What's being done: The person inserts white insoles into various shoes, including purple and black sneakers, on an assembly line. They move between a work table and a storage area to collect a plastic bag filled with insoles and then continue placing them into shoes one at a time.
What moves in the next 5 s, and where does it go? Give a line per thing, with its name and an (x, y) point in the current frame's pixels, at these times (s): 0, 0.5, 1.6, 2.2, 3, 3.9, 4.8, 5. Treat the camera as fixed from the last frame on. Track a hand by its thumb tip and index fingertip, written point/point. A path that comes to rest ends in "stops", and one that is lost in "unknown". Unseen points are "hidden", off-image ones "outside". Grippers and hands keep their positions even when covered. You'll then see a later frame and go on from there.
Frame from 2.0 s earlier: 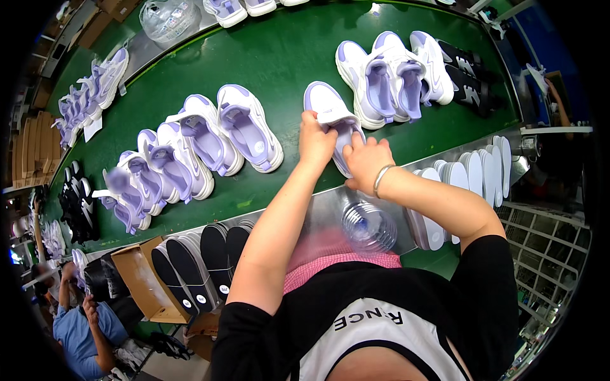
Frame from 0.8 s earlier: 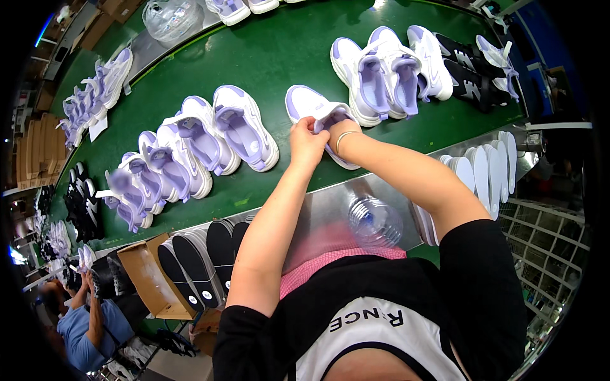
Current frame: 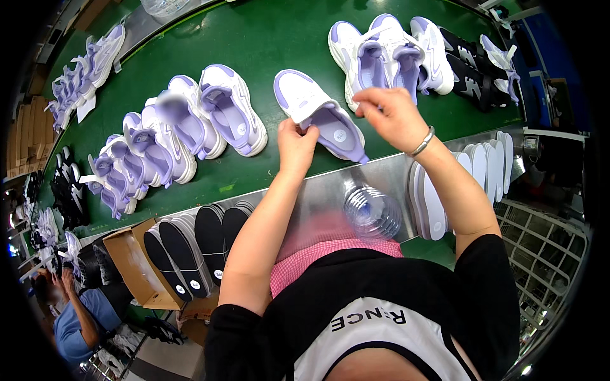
white and purple sneaker: (317, 114) (313, 111) (325, 113) (275, 105) stops
white and purple sneaker: (356, 63) (356, 63) (356, 63) (356, 63) (370, 95) (364, 102) stops
white insole: (334, 130) hidden (340, 135) (283, 120) hidden hidden hidden hidden
white insole: hidden hidden hidden hidden (493, 171) (386, 110) (374, 112) (377, 113)
left hand: (310, 128)/(307, 118) (318, 128)/(309, 115) (315, 89)/(321, 96) (259, 74)/(254, 73) (370, 98)/(341, 63) (355, 83)/(345, 87) stops
right hand: (361, 105)/(353, 97) (331, 136)/(330, 136) (338, 118)/(330, 103) (412, 140)/(412, 136) (479, 189)/(485, 192) (400, 132)/(397, 129) (390, 136)/(385, 130) (392, 142)/(387, 132)

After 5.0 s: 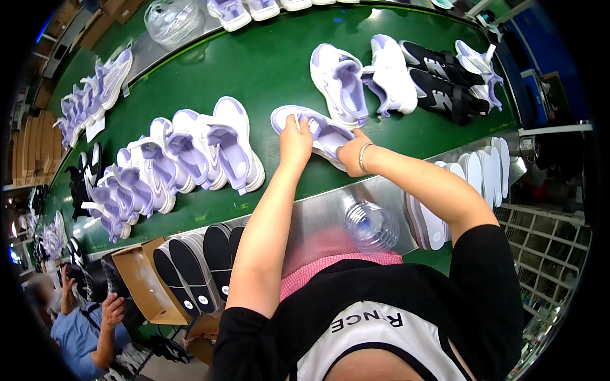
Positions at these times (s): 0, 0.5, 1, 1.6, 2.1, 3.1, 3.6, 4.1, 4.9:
white and purple sneaker: (315, 134) (270, 110) (276, 118) stops
white and purple sneaker: (339, 85) (339, 85) (345, 112) (346, 126) (344, 126) (336, 125) (333, 127) (340, 128) (342, 132)
white and purple sneaker: (392, 74) (392, 73) (383, 109) stops
white insole: (331, 142) (309, 134) (284, 125) stops
white insole: hidden hidden hidden (439, 194) (356, 134) hidden hidden (354, 141) (357, 145)
left hand: (306, 118)/(298, 118) (310, 102)/(313, 82) (370, 154)/(366, 141) (337, 101)/(329, 93) (340, 102)/(338, 109) (338, 122)/(329, 104) (336, 139)/(330, 117) (342, 132)/(333, 116) (333, 114)/(335, 117)
right hand: (351, 169)/(349, 158) (393, 110)/(386, 98) (402, 142)/(401, 132) (428, 214)/(440, 204) (370, 156)/(370, 152) (351, 145)/(350, 146) (342, 146)/(337, 137) (369, 170)/(368, 162) (395, 174)/(394, 171)

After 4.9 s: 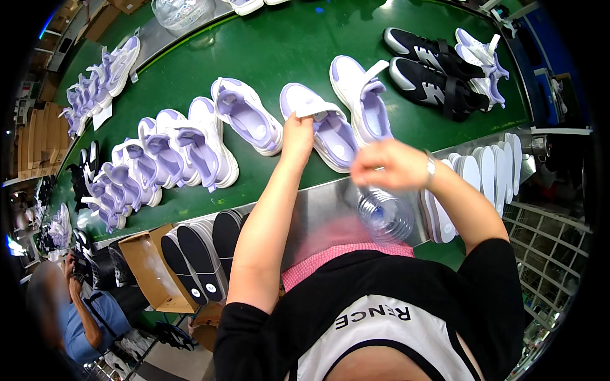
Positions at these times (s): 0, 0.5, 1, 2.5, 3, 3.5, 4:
white and purple sneaker: (320, 127) (324, 125) (321, 121) (291, 110) stops
white and purple sneaker: (361, 99) (361, 99) (361, 99) (375, 120) (368, 113) (364, 110) (363, 111)
white insole: (335, 141) (338, 140) hidden (318, 122) stops
white insole: hidden hidden hidden (469, 167) (381, 127) (364, 118) hidden
left hand: (308, 108)/(313, 111) (321, 134)/(309, 113) (316, 141)/(312, 124) (364, 99)/(360, 96) (356, 95)/(347, 94) stops
right hand: (361, 182)/(361, 177) (345, 159)/(342, 153) (321, 142)/(323, 139) (472, 177)/(469, 181) (395, 146)/(397, 141) (371, 133)/(369, 132) (364, 130)/(361, 127)

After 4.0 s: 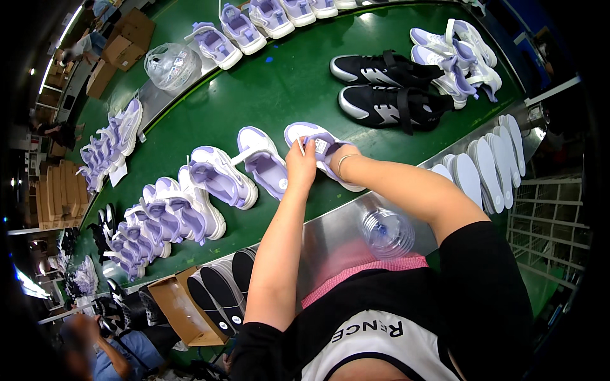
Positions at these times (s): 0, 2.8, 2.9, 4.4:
white and purple sneaker: (321, 152) outside outside hidden
round cardboard bin: hidden outside outside (264, 377)
left hand: (312, 142)/(308, 139) (375, 344)/(370, 343) (376, 346)/(371, 345) (305, 364)/(306, 361)
right hand: (334, 167)/(332, 163) outside outside (266, 353)/(253, 353)

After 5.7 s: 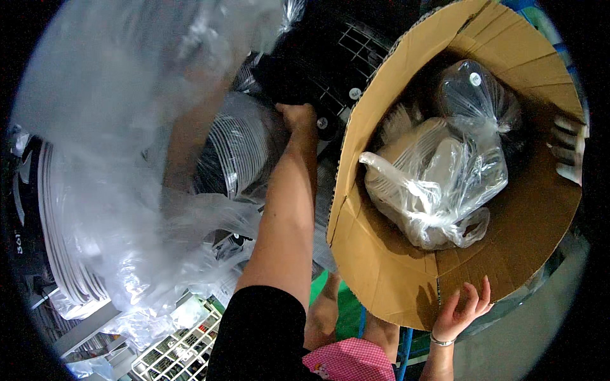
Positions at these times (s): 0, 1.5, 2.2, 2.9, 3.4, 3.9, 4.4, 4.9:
black insole: hidden (309, 62) (375, 367) hidden outside outside outside outside
black insole: hidden (313, 67) (382, 367) hidden outside outside stops
round cardboard bin: (456, 162) (438, 158) hidden hidden hidden hidden hidden hidden
left hand: (315, 99)/(281, 102) (312, 59)/(309, 68) outside/(352, 356) unknown
right hand: (461, 293)/(468, 287) (457, 288)/(465, 279) outside/(365, 359) outside outside outside outside outside

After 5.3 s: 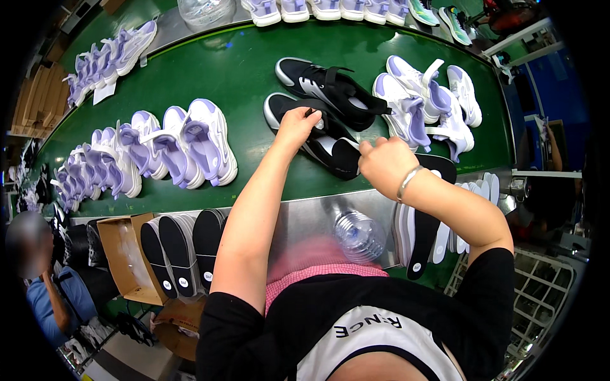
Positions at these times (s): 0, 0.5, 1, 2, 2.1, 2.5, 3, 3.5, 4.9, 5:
black and grey sneaker: (313, 135) (314, 134) (320, 137) (317, 138) (316, 139) (320, 138) (306, 140) (266, 124) stops
black and grey sneaker: (330, 92) (330, 92) (330, 92) (330, 92) (330, 92) (330, 92) (330, 92) (333, 94) (335, 123) (333, 124)
black insole: (341, 154) (338, 143) (348, 150) (334, 152) (336, 155) (345, 160) (320, 158) hidden (287, 135) (287, 135)
black insole: (426, 219) (426, 219) (426, 219) (426, 219) (426, 219) (426, 219) (426, 219) (452, 215) (386, 169) (396, 171)
left hand: (321, 113)/(322, 116) (323, 114)/(324, 114) (322, 114)/(319, 115) (322, 116)/(322, 113) (323, 117)/(322, 114) (332, 126)/(326, 125) (297, 112)/(293, 109) (349, 97)/(320, 62) (349, 113)/(342, 108) (346, 110)/(337, 106)
right hand: (377, 168)/(375, 162) (353, 154)/(354, 151) (370, 170)/(371, 160) (356, 170)/(354, 165) (358, 179)/(360, 173) (334, 137)/(336, 145) (386, 171)/(386, 174) (431, 218)/(437, 209) (366, 152)/(367, 147) (375, 164)/(373, 147)

